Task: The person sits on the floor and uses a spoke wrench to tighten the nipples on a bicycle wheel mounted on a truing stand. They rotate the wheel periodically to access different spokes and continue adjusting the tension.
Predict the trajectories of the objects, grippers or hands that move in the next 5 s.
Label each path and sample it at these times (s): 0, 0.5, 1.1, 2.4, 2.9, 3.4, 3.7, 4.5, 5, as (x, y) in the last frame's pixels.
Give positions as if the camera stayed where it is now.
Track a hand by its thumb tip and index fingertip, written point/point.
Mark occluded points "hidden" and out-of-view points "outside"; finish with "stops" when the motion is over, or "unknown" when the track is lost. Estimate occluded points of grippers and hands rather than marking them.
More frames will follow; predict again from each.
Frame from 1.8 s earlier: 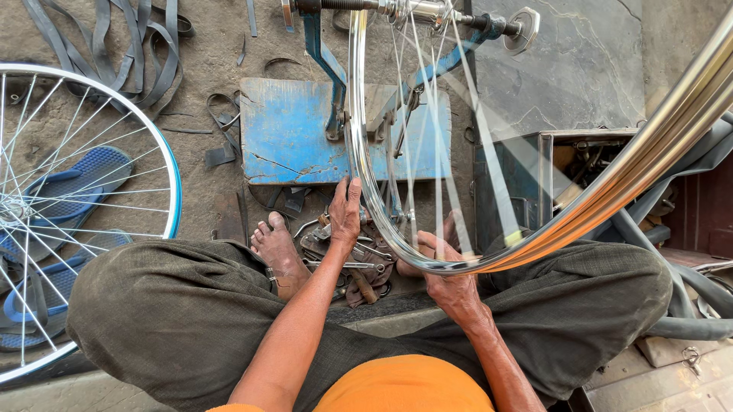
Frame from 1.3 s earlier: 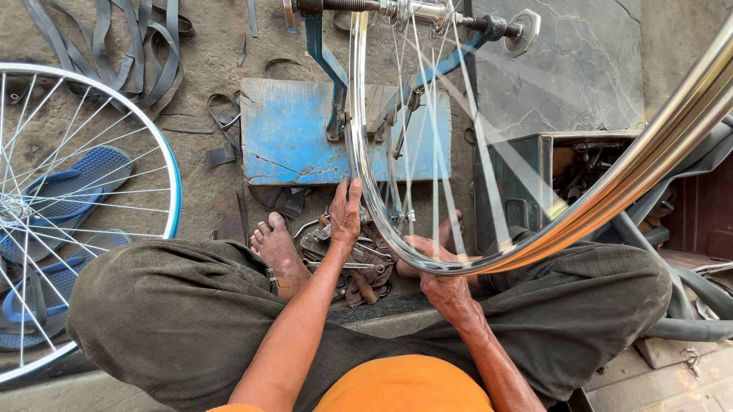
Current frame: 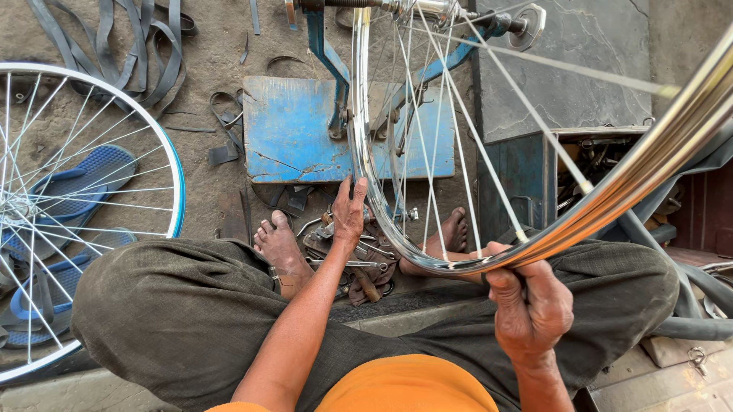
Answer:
right hand: (492, 271)/(492, 252) (418, 267)/(409, 243) (420, 258)/(413, 248) (420, 251)/(411, 233) (529, 287)/(533, 259) (478, 271)/(489, 246) (549, 241)/(543, 230) (420, 260)/(416, 241) (411, 242)/(402, 233)

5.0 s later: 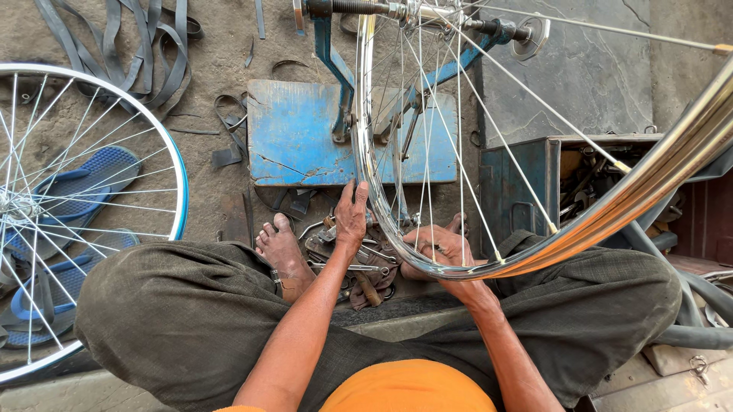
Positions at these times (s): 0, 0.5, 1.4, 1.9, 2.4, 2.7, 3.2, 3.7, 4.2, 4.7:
ring-shaped metal spoke wrench: hidden hidden (412, 197) (414, 197) (402, 190) (397, 204) (397, 211) (408, 213) (398, 209) (398, 210)
right hand: (413, 247)/(405, 238) (438, 272)/(425, 251) (423, 196)/(419, 185) (426, 193)/(421, 184) (408, 192)/(411, 177) (400, 204)/(400, 196) (399, 209)/(401, 200) (414, 205)/(410, 200) (397, 203)/(400, 197) (389, 203)/(400, 198)

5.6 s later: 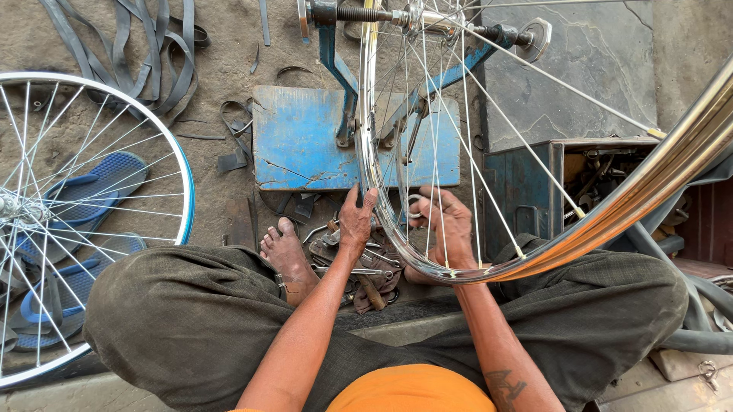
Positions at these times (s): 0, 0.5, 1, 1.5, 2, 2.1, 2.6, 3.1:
ring-shaped metal spoke wrench: (415, 206) (419, 205) (407, 202) (402, 211) stops
right hand: (423, 203)/(421, 191) (435, 198)/(431, 197) (419, 205)/(420, 194) (399, 216)/(407, 206) (392, 216)/(407, 206) (388, 218)/(406, 204) (397, 219)/(400, 200) (399, 223)/(400, 201)

